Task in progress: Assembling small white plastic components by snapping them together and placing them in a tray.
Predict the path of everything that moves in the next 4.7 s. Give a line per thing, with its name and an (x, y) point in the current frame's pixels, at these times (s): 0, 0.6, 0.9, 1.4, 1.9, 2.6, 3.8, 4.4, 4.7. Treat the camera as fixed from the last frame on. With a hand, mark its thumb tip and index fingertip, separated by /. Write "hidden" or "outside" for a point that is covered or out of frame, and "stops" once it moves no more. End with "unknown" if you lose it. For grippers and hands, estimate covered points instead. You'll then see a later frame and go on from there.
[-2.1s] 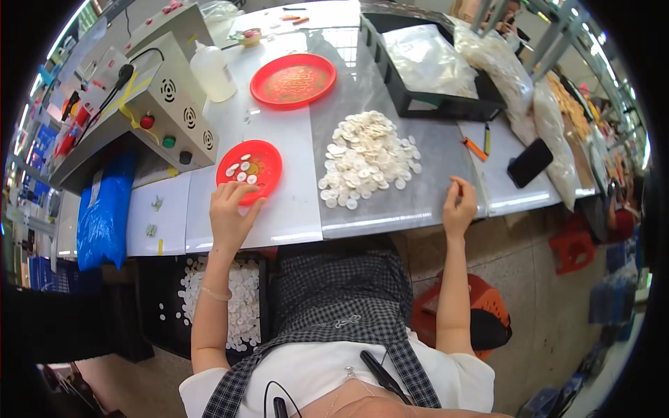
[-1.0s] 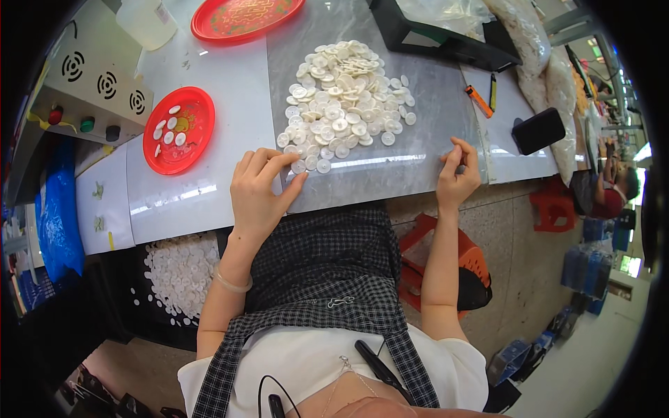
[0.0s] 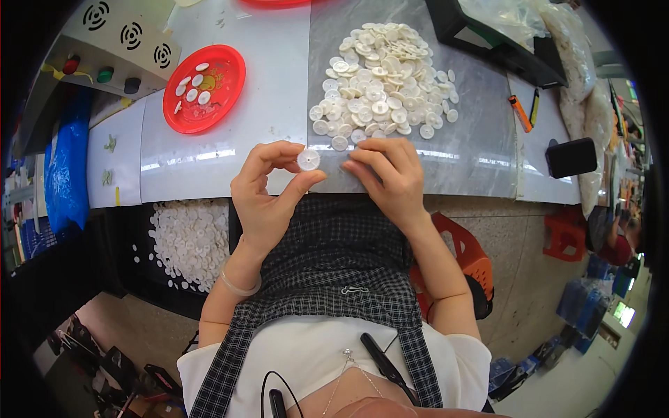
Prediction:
small bunch of white plastic gears: hidden hidden hidden hidden (314, 183) (293, 186) (299, 185) (286, 186) (290, 184)
white plastic gear: (308, 160) (319, 176) (311, 178) (302, 181) (310, 186) (290, 188) hidden hidden hidden
white plastic gear: (351, 149) (357, 187) (341, 185) (324, 181) (319, 180) (297, 182) hidden hidden hidden
white plastic gear: (340, 143) (340, 143) (340, 143) (335, 154) (334, 181) (314, 186) hidden hidden hidden
white plastic gear: hidden hidden hidden hidden (363, 147) (346, 143) (320, 183) hidden hidden
white plastic gear: hidden hidden hidden hidden hidden hidden hidden (342, 141) (320, 173)
left hand: (320, 176)/(299, 152) (328, 191)/(312, 166) (340, 199)/(330, 162) (331, 198)/(327, 169) (338, 197)/(339, 169) (323, 204)/(314, 175) (327, 201)/(320, 172) (315, 190)/(299, 171) (328, 185)/(312, 160)
right hand: (355, 164)/(361, 153) (366, 190)/(373, 179) (352, 182)/(367, 160) (345, 160)/(340, 150) (345, 190)/(343, 181) (351, 162)/(352, 149) (332, 153)/(328, 135) (345, 144)/(344, 133) (332, 160)/(339, 140)

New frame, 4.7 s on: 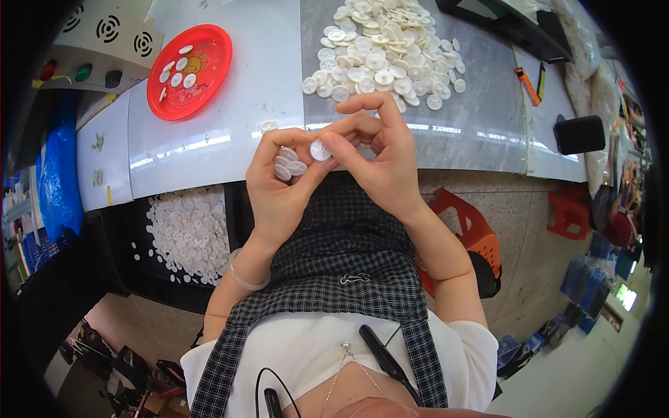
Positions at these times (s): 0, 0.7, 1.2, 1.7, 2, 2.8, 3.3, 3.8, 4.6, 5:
small bunch of white plastic gears: (289, 164) (264, 170) (294, 170) (303, 162) (312, 168) (279, 167) (303, 165) (308, 164) (319, 167) (318, 164)
white plastic gear: (321, 149) (271, 159) hidden hidden hidden hidden hidden hidden hidden hidden
white plastic gear: hidden (312, 129) (325, 161) hidden hidden hidden hidden hidden hidden hidden
white plastic gear: hidden hidden hidden (381, 129) (378, 133) (302, 147) hidden hidden hidden hidden
white plastic gear: hidden hidden hidden hidden hidden hidden (340, 114) (337, 152) hidden hidden
white plastic gear: hidden hidden hidden hidden hidden hidden hidden hidden (367, 143) (348, 159)
left hand: (331, 162)/(311, 136) (288, 173)/(271, 143) (337, 180)/(322, 158) (309, 152)/(306, 159) (345, 163)/(346, 149) (312, 160)/(296, 146) (310, 151)/(306, 138) (338, 163)/(337, 139) (345, 170)/(337, 146) (347, 169)/(347, 151)
right hand: (334, 135)/(340, 113) (317, 145)/(306, 127) (362, 149)/(366, 121) (381, 147)/(383, 134) (382, 131)/(387, 121) (322, 105)/(312, 90) (347, 124)/(342, 109) (355, 165)/(365, 150) (381, 141)/(389, 123) (366, 167)/(377, 151)

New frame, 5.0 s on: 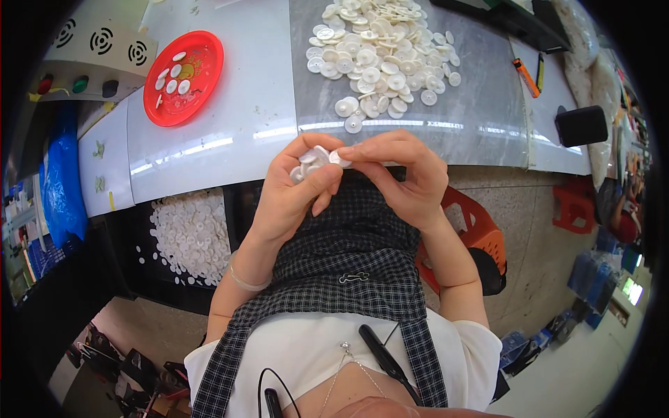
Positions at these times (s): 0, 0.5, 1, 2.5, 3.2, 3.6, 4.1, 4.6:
small bunch of white plastic gears: (310, 164) (298, 169) (298, 169) (309, 167) (316, 174) (303, 177) (300, 170) (298, 171)
white plastic gear: (353, 124) (361, 131) (368, 138) (316, 157) hidden hidden hidden hidden
white plastic gear: hidden hidden hidden (355, 148) (323, 152) hidden hidden hidden
white plastic gear: hidden hidden hidden hidden (343, 110) (339, 115) (331, 160) (328, 158)
left hand: (339, 168)/(339, 150) (331, 177)/(322, 149) (328, 175)/(325, 147) (306, 148)/(319, 136) (304, 147)/(334, 151) (293, 146)/(321, 144) (331, 175)/(329, 154) (327, 173)/(327, 153)
right hand: (359, 166)/(367, 149) (358, 140)/(357, 130) (362, 148)/(372, 121) (348, 166)/(341, 127) (365, 119)/(368, 97) (346, 127)/(347, 117) (357, 156)/(356, 131) (365, 178)/(358, 161)

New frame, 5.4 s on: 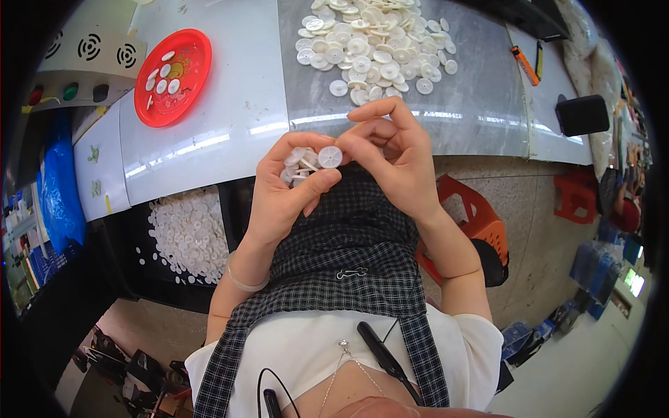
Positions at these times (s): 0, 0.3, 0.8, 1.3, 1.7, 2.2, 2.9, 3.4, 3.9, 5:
white plastic gear: hidden hidden hidden (340, 157) (331, 159) (319, 152) hidden hidden hidden hidden
white plastic gear: hidden hidden hidden hidden hidden (356, 115) (330, 154) (319, 149) hidden hidden
white plastic gear: hidden hidden hidden hidden hidden (343, 107) (343, 107) (338, 108) (333, 136) (327, 161)
left hand: (338, 175)/(330, 145) (329, 173)/(324, 143) (281, 143)/(282, 145) (342, 176)/(334, 148) (336, 178)/(331, 146) (322, 167)/(321, 137) (335, 173)/(323, 141) (321, 166)/(316, 133) (328, 161)/(322, 138) (323, 173)/(336, 145)
right hand: (347, 145)/(352, 123) (349, 119)/(336, 98) (350, 164)/(347, 149) (350, 150)/(372, 129) (370, 111)/(378, 97) (366, 119)/(368, 109) (347, 138)/(364, 130) (352, 120)/(351, 112) (350, 140)/(365, 110) (371, 127)/(378, 120)

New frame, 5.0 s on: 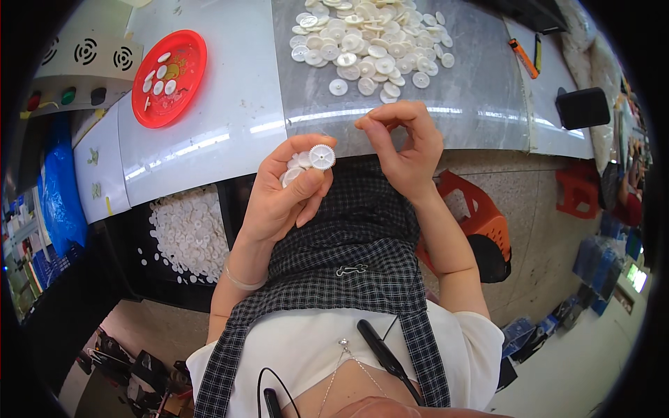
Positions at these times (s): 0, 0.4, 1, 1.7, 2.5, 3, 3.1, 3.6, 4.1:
pile of white plastic gears: (370, 40) (370, 40) (370, 40) (370, 40) (370, 40) (359, 33) (359, 39) (342, 50) (348, 52)
small bunch of white plastic gears: (298, 169) (301, 170) (165, 240) hidden hidden hidden hidden hidden hidden
white plastic gear: (322, 157) (327, 160) (170, 223) hidden hidden hidden hidden hidden hidden
left hand: (319, 169)/(332, 141) (322, 175)/(334, 146) (183, 232)/(165, 214) (242, 232)/(225, 224) (283, 172)/(286, 152) outside outside outside unknown
right hand: (367, 122)/(374, 115) (364, 123)/(371, 114) (370, 122)/(375, 114) (386, 128)/(396, 126) (463, 49)/(472, 40) outside outside (359, 7)/outside outside

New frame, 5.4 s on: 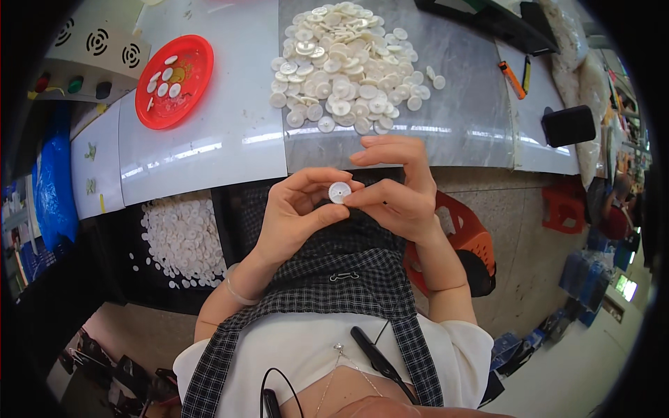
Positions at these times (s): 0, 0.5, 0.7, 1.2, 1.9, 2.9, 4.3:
white plastic gear: (340, 192) (333, 188) (316, 175) (318, 163) (300, 168) hidden hidden
white plastic gear: hidden hidden hidden (355, 151) (317, 168) hidden hidden
white plastic gear: hidden hidden hidden (342, 125) (337, 127) (324, 175) (315, 174)
left hand: (344, 214)/(345, 175) (336, 205)/(336, 173) (321, 188)/(327, 162) (350, 188)/(341, 147) (327, 184)/(317, 154) (303, 165)/(330, 163) (323, 180)/(329, 169)
right hand: (346, 201)/(356, 194) (374, 147)/(376, 135) (371, 141)/(376, 130) (366, 148)/(377, 142) (344, 140)/(344, 127) (319, 183)/(324, 157) (329, 188)/(334, 171)

